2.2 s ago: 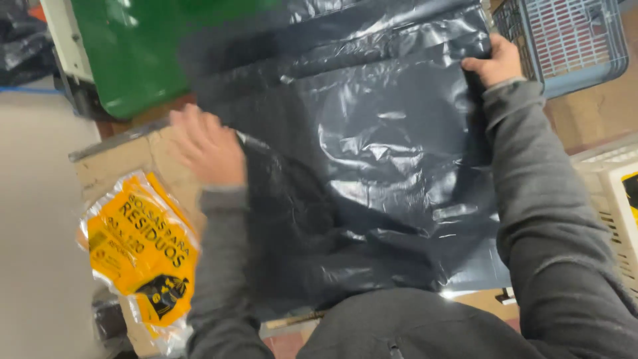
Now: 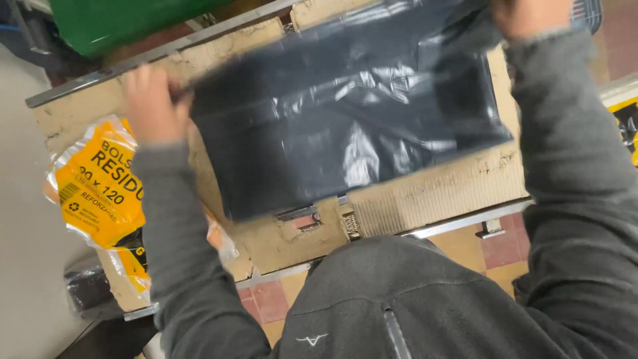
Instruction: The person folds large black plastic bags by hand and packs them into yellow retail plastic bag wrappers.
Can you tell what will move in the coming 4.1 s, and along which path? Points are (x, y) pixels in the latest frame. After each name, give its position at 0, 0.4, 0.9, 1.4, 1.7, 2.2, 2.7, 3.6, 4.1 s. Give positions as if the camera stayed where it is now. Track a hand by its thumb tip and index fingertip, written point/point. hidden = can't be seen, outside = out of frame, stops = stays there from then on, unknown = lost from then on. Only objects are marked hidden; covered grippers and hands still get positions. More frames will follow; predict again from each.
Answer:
large black plastic bag: (354, 115) (346, 125) (356, 118) (373, 149) (406, 126) (417, 132) (436, 207) (324, 226) (355, 203)
yellow printed retail wrapper: (105, 199) (105, 199) (105, 199) (105, 199) (105, 199) (105, 199) (105, 199) (123, 207) (189, 155)
left hand: (192, 107)/(179, 101) (258, 214)/(259, 203) (292, 163)/(261, 133) (326, 233)/(316, 224) (326, 132)/(332, 143) (374, 115)/(349, 108) (398, 193)/(397, 173) (173, 236)/(175, 235) (251, 184)/(247, 183)
right hand: (512, 18)/(514, 9) (463, 142)/(465, 131) (399, 106)/(414, 67) (345, 217)/(333, 198) (402, 170)/(387, 176) (420, 184)/(418, 182) unknown

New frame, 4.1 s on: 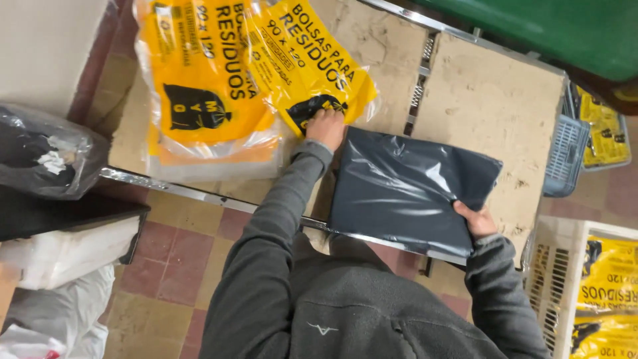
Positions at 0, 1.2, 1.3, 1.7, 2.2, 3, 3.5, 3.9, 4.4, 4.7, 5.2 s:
large black plastic bag: (411, 191) (380, 165) (369, 161) (361, 164) (369, 188) (448, 221) (585, 297) hidden hidden hidden hidden
yellow printed retail wrapper: (309, 65) (358, 42) (368, 41) (343, 43) (370, 97) (456, 187) (620, 299) outside hidden hidden hidden
large black plastic bag: hidden hidden hidden hidden hidden (593, 2) (593, 2) (472, 70) (418, 105) (413, 97) (455, 98)
left hand: (342, 123)/(338, 120) (310, 98)/(302, 90) (309, 92)/(303, 86) (303, 122)/(301, 111) (312, 171)/(320, 147) (368, 205)/(390, 191) (519, 290)/(547, 295) (378, 165)/(377, 161) (339, 191)/(339, 191) (343, 186)/(344, 190) (344, 153)/(377, 156)
right hand: (456, 202)/(455, 194) (410, 210)/(398, 206) (412, 214)/(403, 215) (402, 111)/(402, 113) (417, 162)/(418, 162) (524, 232)/(516, 237) outside outside (501, 140)/(505, 142) (511, 139)/(505, 135) (560, 157)/(545, 150)

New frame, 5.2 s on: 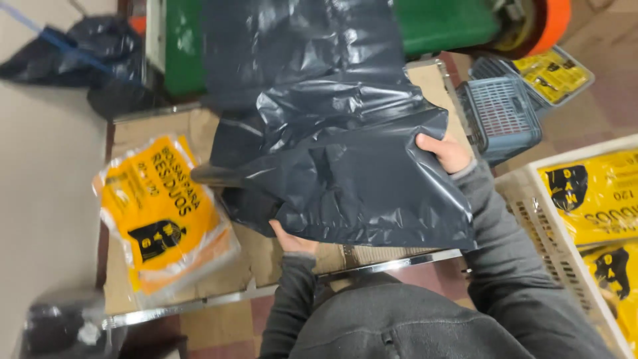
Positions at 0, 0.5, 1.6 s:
large black plastic bag: (334, 135) (354, 166) (346, 160)
left hand: (277, 216)/(307, 204) (244, 157)/(258, 149) (255, 246)/(234, 237)
right hand: (421, 140)/(412, 139) (589, 207)/(574, 180) (466, 215)/(477, 210)

